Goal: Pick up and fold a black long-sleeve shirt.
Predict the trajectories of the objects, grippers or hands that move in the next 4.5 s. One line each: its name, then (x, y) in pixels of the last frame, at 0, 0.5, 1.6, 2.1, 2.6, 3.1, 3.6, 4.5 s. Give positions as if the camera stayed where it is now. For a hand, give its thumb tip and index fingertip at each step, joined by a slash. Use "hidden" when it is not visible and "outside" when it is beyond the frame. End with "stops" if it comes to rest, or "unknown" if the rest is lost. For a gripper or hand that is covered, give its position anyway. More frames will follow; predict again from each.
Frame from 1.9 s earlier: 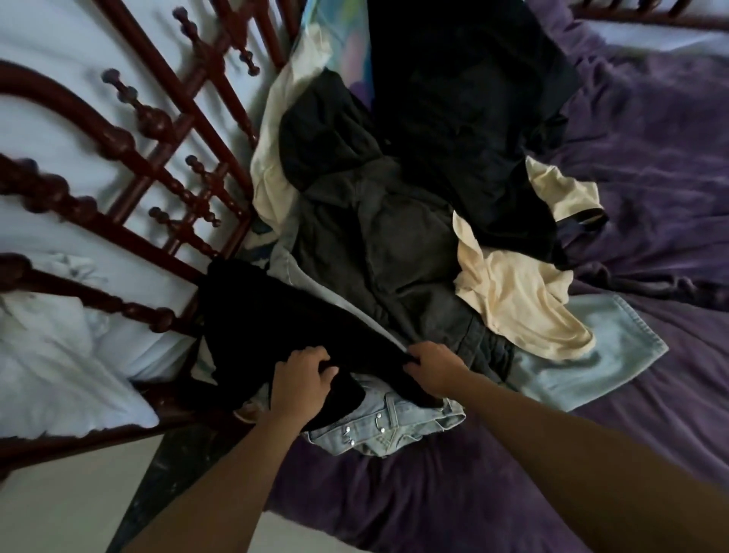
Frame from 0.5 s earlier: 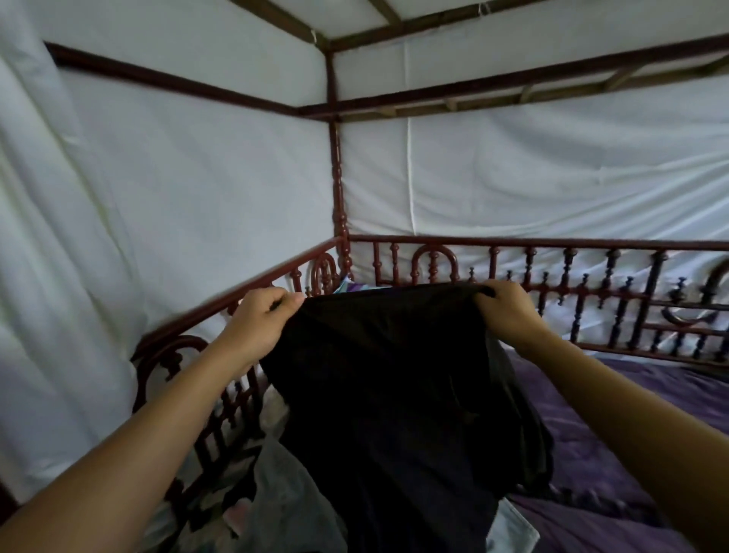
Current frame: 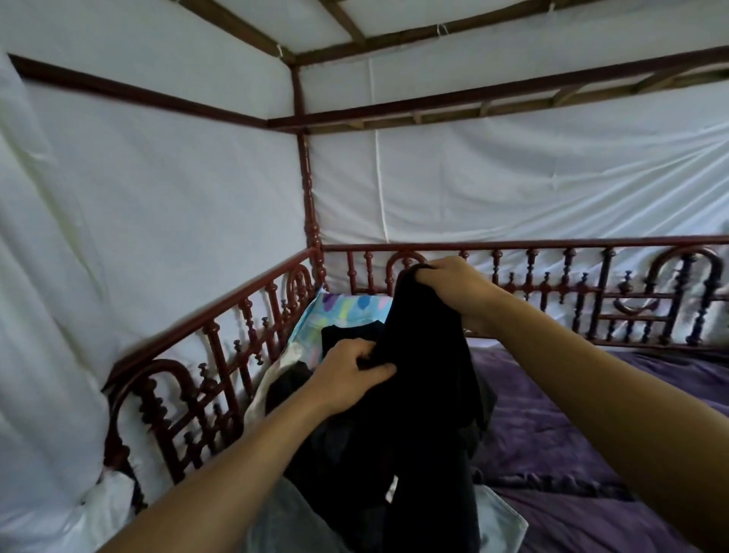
black shirt: (421, 410) (392, 431) (558, 524) outside outside outside outside outside
left hand: (402, 368)/(398, 356) (292, 287)/(312, 278) (485, 333)/(476, 331) (658, 415)/(665, 423) outside outside outside (581, 528)/(578, 523)
right hand: (412, 279)/(413, 291) (511, 380)/(496, 381) outside outside outside outside outside outside

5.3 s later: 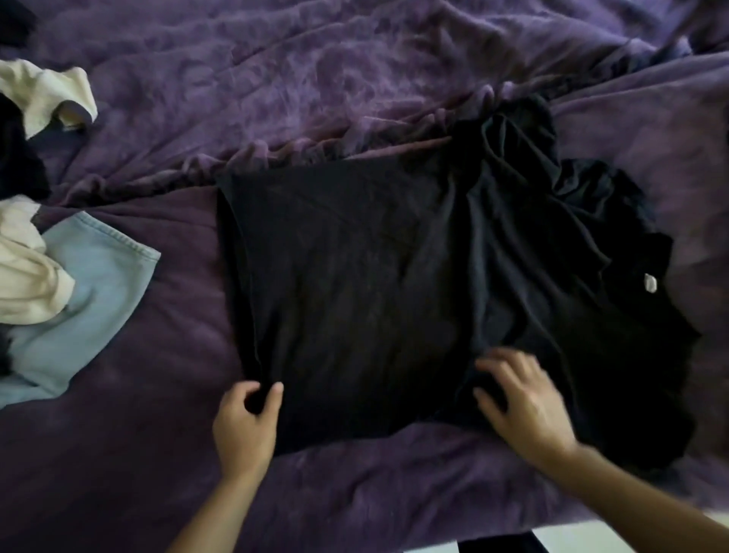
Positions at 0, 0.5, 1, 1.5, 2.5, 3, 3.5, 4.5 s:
black shirt: (444, 291) (450, 291) (454, 323) (444, 346) (473, 342) (477, 352) (442, 299) (439, 226)
left hand: (278, 387)/(262, 388) (240, 409)/(233, 430) (262, 423)/(252, 393) (363, 494)/(363, 482) (460, 458)/(456, 423) (405, 489)/(409, 461) (336, 487)/(332, 461) (396, 308)/(389, 273)
right hand: (479, 393)/(479, 367) (518, 383)/(508, 354) (551, 374)/(540, 362) (664, 476)/(674, 451) outside outside (652, 263)/(649, 249) (610, 145)/(631, 135)

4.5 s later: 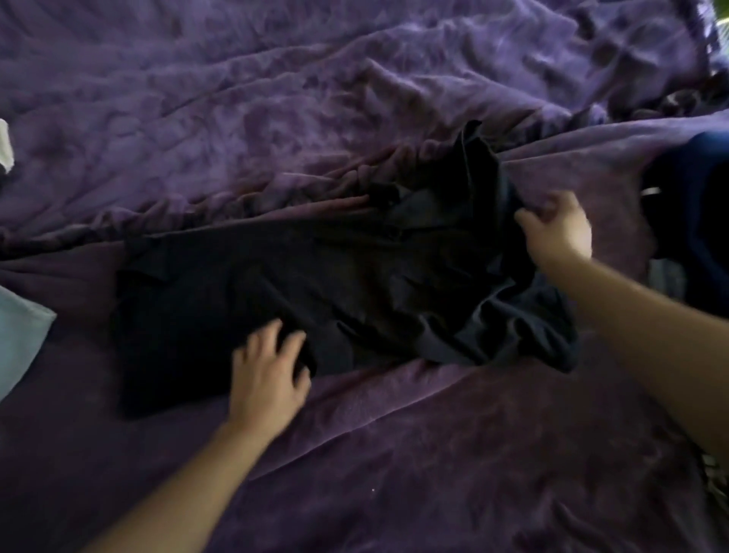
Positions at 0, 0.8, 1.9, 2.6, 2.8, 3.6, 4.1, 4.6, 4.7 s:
black shirt: (347, 291) (395, 307) (427, 299) (379, 303) (314, 328) (309, 323) (216, 358) (242, 339) (249, 331)
left hand: (302, 376)/(297, 338) (376, 362)/(370, 349) (439, 215)/(465, 210) (384, 331)/(391, 307) (297, 369)/(304, 347) (319, 383)/(325, 352) (131, 430)/(136, 411) (208, 315)/(190, 280) (216, 313)/(197, 278)
right hand: (516, 215)/(541, 203) (554, 235)/(577, 215) (562, 210)/(559, 198) (530, 253)/(538, 248) (385, 281)/(394, 265) (412, 296)/(431, 288) (165, 364)/(187, 319) (262, 340)/(277, 299) (265, 339)/(284, 300)

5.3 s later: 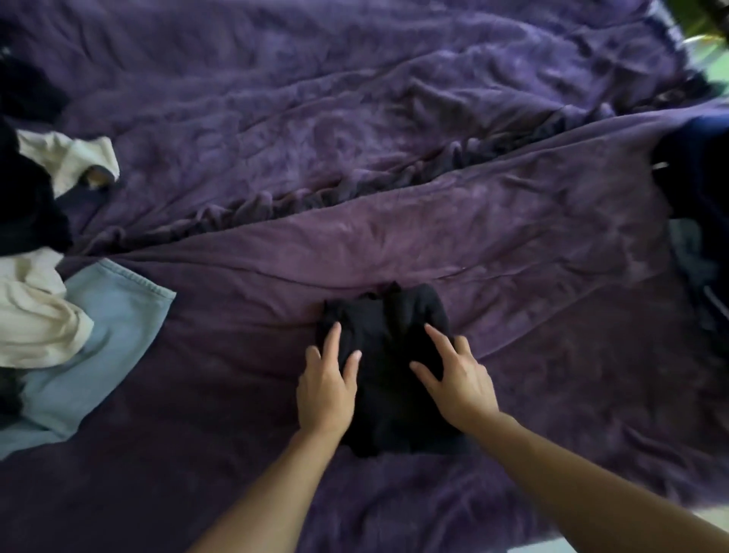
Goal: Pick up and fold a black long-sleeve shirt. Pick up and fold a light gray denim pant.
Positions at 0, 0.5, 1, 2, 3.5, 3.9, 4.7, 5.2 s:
black shirt: (390, 371) outside outside outside hidden hidden hidden hidden
light gray denim pants: (97, 342) (97, 342) (97, 342) (97, 342) (97, 342) (97, 342) (97, 342) outside
left hand: (358, 352)/(338, 324) (686, 473)/(646, 413) outside outside unknown
right hand: (412, 361)/(427, 323) outside outside outside unknown

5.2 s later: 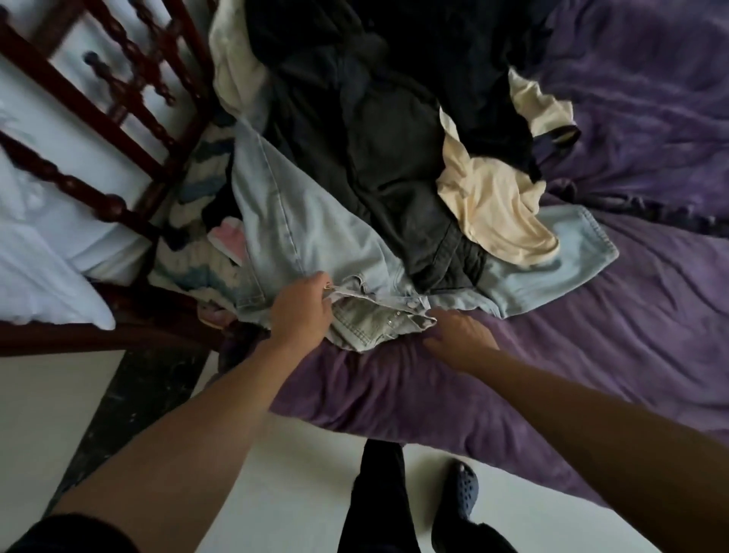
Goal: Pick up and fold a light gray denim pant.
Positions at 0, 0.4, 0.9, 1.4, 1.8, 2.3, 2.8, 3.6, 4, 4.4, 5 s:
light gray denim pants: (319, 251) (359, 274) (440, 322) outside hidden hidden hidden outside outside outside outside
left hand: (328, 293)/(330, 285) (301, 202)/(329, 197) unknown
right hand: (424, 340)/(423, 310) (393, 323)/(415, 263) (488, 430)/(485, 368) unknown

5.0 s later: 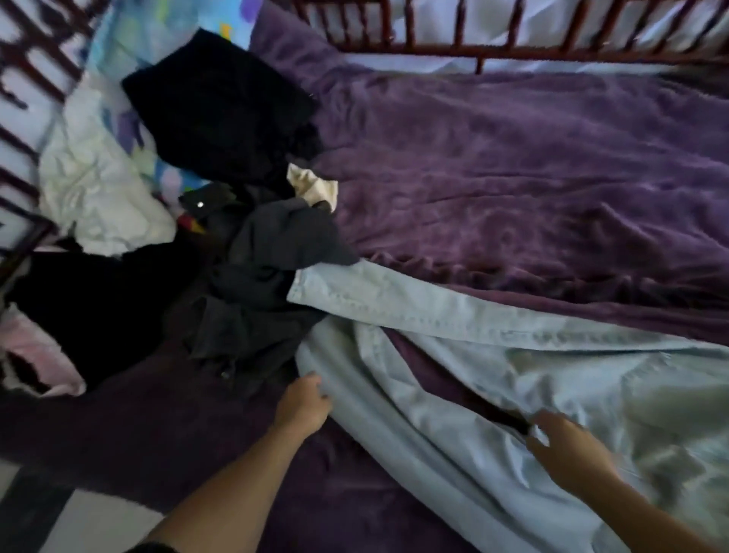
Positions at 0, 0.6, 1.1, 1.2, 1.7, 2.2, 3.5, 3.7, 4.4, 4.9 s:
light gray denim pants: (501, 399) (431, 371) (448, 373) (444, 360) (452, 356) (451, 373) (426, 434) (442, 447) (507, 438) (548, 454)
left hand: (325, 395)/(323, 389) (324, 303)/(320, 274) (337, 266)/(329, 277) (321, 258)/(309, 263) (309, 268)/(311, 271) (316, 358)/(316, 354) (210, 366)/(203, 362) (255, 391)/(252, 372) outside (520, 546)/(523, 541)
right hand: (527, 435)/(525, 423) (441, 309)/(441, 311) (486, 294)/(485, 303) (481, 280)/(488, 296) (395, 360)/(405, 349) (418, 388)/(439, 414) (424, 455)/(453, 431) (435, 478)/(461, 457) outside outside

